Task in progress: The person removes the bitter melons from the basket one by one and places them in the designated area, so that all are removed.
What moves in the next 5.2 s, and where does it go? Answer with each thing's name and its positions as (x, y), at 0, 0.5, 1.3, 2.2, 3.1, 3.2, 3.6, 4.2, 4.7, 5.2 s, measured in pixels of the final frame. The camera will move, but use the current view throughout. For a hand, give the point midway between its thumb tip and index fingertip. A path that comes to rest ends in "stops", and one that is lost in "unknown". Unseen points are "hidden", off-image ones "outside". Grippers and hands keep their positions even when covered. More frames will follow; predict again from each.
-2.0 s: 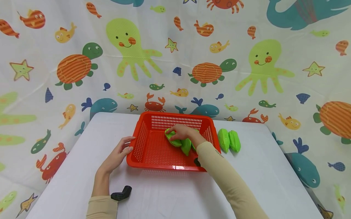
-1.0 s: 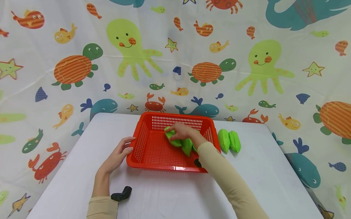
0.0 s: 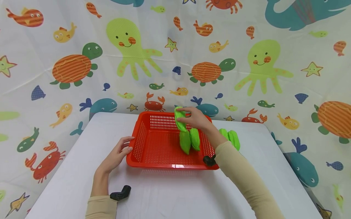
green toy bitter melon: (180, 119) (196, 116) (219, 120) (242, 126) (250, 136) (250, 137) (252, 140) (246, 144) stops
right hand: (173, 116) (190, 110) (216, 114) (242, 118) (248, 128) (249, 129) (250, 133) (242, 139) (242, 138) (244, 136)

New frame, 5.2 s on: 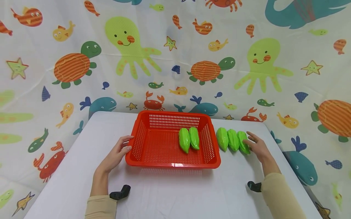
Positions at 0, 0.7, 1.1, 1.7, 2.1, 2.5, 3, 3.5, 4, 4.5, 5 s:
right hand: (244, 135) (247, 125) (238, 117) (222, 106) (209, 99) (200, 98) (191, 103) (179, 123) (180, 128) (178, 130) (178, 131)

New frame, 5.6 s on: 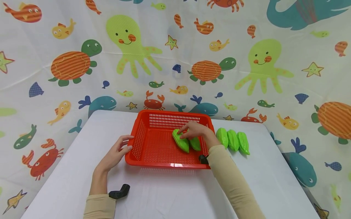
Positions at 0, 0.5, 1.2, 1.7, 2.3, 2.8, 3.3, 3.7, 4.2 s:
green toy bitter melon: (180, 141) (180, 141) (180, 140) (179, 140) (179, 140) (179, 132) (182, 124) (188, 122) (201, 124)
right hand: (175, 137) (174, 138) (171, 141) (171, 141) (170, 140) (171, 127) (175, 119) (181, 116) (195, 118)

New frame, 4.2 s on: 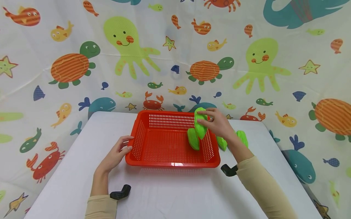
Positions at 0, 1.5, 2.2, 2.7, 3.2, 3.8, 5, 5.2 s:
green toy bitter melon: (200, 123) (231, 155) (231, 162) (231, 165) (231, 165) (231, 164) (230, 162) (229, 158)
right hand: (194, 118) (226, 151) (225, 160) (224, 163) (225, 162) (225, 161) (226, 160) (230, 155)

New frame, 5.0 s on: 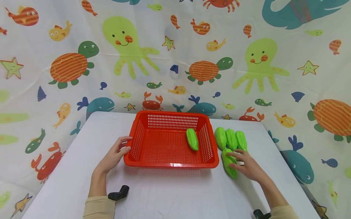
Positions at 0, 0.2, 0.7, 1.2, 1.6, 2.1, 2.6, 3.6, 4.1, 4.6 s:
green toy bitter melon: (229, 163) (225, 156) stops
right hand: (225, 160) (229, 156) (234, 138) (233, 116) (217, 101) (194, 103) (187, 107) (182, 124) (182, 132) (181, 135)

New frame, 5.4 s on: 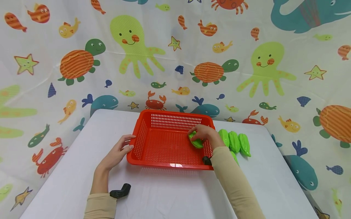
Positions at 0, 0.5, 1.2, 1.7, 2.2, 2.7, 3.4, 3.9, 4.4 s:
green toy bitter melon: (195, 139) (195, 139) (195, 139) (194, 134) (194, 126) (199, 116) (221, 126) (240, 142) (248, 154)
right hand: (186, 138) (186, 138) (185, 138) (184, 131) (186, 122) (193, 110) (217, 119) (237, 135) (245, 146)

